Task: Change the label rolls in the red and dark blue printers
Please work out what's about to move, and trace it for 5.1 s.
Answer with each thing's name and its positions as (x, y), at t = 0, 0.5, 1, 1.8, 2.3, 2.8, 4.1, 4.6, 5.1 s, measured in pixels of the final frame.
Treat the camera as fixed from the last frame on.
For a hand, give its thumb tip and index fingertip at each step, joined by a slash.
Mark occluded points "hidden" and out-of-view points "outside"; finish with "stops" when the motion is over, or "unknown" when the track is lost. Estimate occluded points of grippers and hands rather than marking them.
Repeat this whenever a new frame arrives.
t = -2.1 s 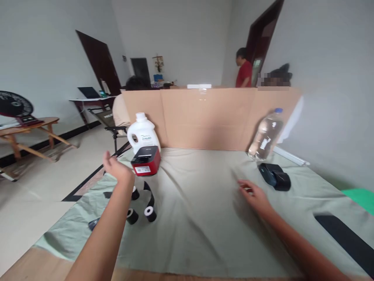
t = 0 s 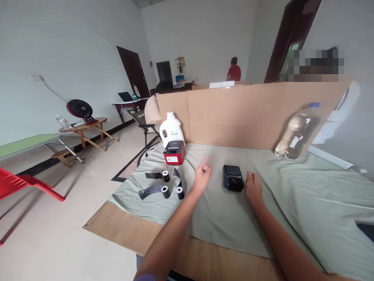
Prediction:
thin, nearly used black label roll: hidden hidden hidden hidden hidden hidden hidden (215, 154) (192, 171)
left hand: (211, 166)/(209, 158) (222, 173)/(222, 171) (221, 177)/(226, 172) (218, 179)/(225, 173) (219, 179)/(226, 173) (221, 174)/(227, 173) (227, 174)/(226, 171) stops
right hand: (248, 172)/(245, 172) (243, 173)/(242, 167) (244, 172)/(243, 167) (244, 172)/(241, 169) (242, 172)/(241, 169) (242, 173)/(242, 168) (230, 171)/(235, 170) (213, 149)/(217, 152) (189, 167)/(191, 167)

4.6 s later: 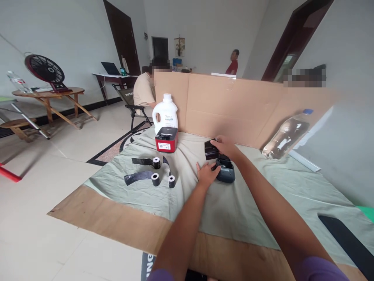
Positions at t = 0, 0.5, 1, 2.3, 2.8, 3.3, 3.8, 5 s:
black label roll: (172, 181) (172, 181) (172, 181) (186, 172) (201, 165) (224, 157) (225, 165) hidden
thin, nearly used black label roll: (213, 146) (185, 161) hidden (185, 160) stops
right hand: (211, 141)/(214, 144) (182, 157)/(183, 157) (156, 161)/(162, 162) (189, 177)/(182, 176) (206, 167)/(197, 165) (227, 157)/(225, 153) (228, 165)/(224, 162) (226, 164)/(225, 158)

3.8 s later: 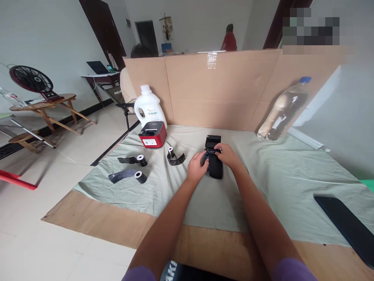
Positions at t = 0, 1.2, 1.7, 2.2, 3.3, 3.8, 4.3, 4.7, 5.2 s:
red label printer with black lid: (153, 135) (153, 135) (153, 135) (153, 135) (153, 135) (153, 134) (178, 125) (214, 146) (213, 150)
dark blue label printer: (213, 160) (212, 160) (210, 159) (270, 146) (276, 152) stops
left hand: (206, 160)/(207, 151) (212, 170)/(204, 164) (208, 157)/(202, 155) (264, 143)/(258, 140) (143, 138)/(144, 135) (142, 134)/(143, 133) (166, 129)/(167, 124) (202, 149)/(202, 142) (202, 153)/(201, 145)
right hand: (217, 153)/(213, 150) (214, 153)/(214, 147) (218, 149)/(213, 151) (291, 135)/(273, 137) (226, 144)/(222, 140) (153, 144)/(160, 133) (176, 134)/(189, 113) (214, 155)/(227, 139) (213, 158)/(225, 143)

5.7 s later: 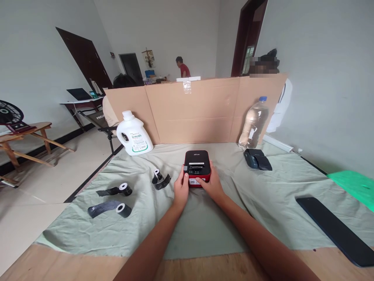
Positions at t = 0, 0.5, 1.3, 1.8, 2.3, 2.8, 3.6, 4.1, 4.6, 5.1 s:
black label roll: (125, 189) (125, 189) (125, 189) (125, 189) (125, 189) (125, 189) (125, 183) (174, 170) (190, 160) (197, 161)
thin, nearly used black label roll: hidden hidden hidden hidden hidden (143, 164) (143, 170) (143, 174) stops
left hand: (187, 172)/(186, 165) (184, 172)/(186, 167) (183, 172)/(186, 167) (183, 171)/(187, 166) (183, 171)/(186, 166) (185, 171)/(187, 166) (183, 172)/(185, 166) (186, 174)/(188, 172) (186, 173)/(187, 167) (186, 175)/(183, 165)
right hand: (198, 177)/(208, 159) (199, 177)/(208, 160) (209, 163)/(205, 157) (198, 159)/(193, 160) (199, 162)/(196, 163) (146, 167)/(142, 162) (121, 185)/(118, 185) (169, 166)/(166, 157) (185, 148)/(185, 156) (193, 155)/(192, 157)

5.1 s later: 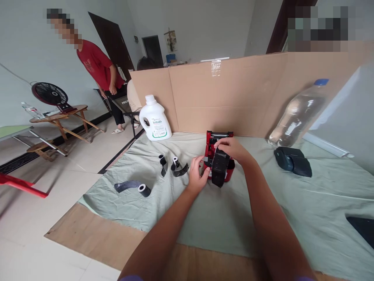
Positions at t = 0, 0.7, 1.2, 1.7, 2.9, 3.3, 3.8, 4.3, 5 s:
thin, nearly used black label roll: (162, 159) (162, 159) (162, 159) (162, 159) (162, 159) (158, 166) stops
left hand: (208, 167)/(205, 157) (213, 174)/(217, 164) (213, 168)/(216, 166) (207, 164)/(210, 160) (164, 148)/(160, 145) (159, 165)/(159, 164) (210, 154)/(209, 157) (211, 153)/(205, 159) (209, 157)/(213, 154)
right hand: (217, 147)/(215, 149) (215, 155)/(211, 153) (231, 132)/(230, 130) (231, 155)/(230, 147) (232, 155)/(230, 150) (232, 155)/(230, 150) (232, 156)/(230, 149) (233, 155)/(232, 149) (229, 171)/(229, 159)

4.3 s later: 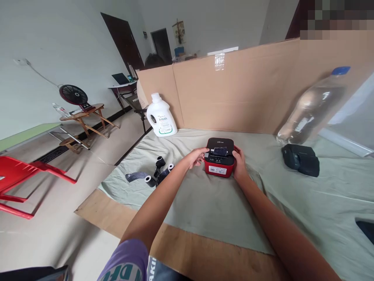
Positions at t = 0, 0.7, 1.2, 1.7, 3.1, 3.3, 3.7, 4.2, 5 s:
red label printer with black lid: (220, 158) (221, 159) (168, 136) (164, 141) stops
dark blue label printer: (300, 159) (300, 159) (300, 159) (300, 159) (244, 157) (222, 160) stops
left hand: (211, 149)/(205, 155) (209, 153)/(214, 150) (158, 131)/(163, 133) (153, 135)/(156, 135) (235, 254)/(245, 224) (235, 254)/(245, 225) (234, 254)/(245, 225) (232, 234)/(241, 220) (214, 153)/(212, 144)
right hand: (234, 152)/(233, 146) (228, 167)/(229, 156) (166, 141)/(169, 129) (162, 147)/(166, 136) (235, 159)/(254, 143) (215, 162)/(232, 146) (224, 146)/(241, 141) (234, 148)/(232, 146) (237, 147)/(233, 147)

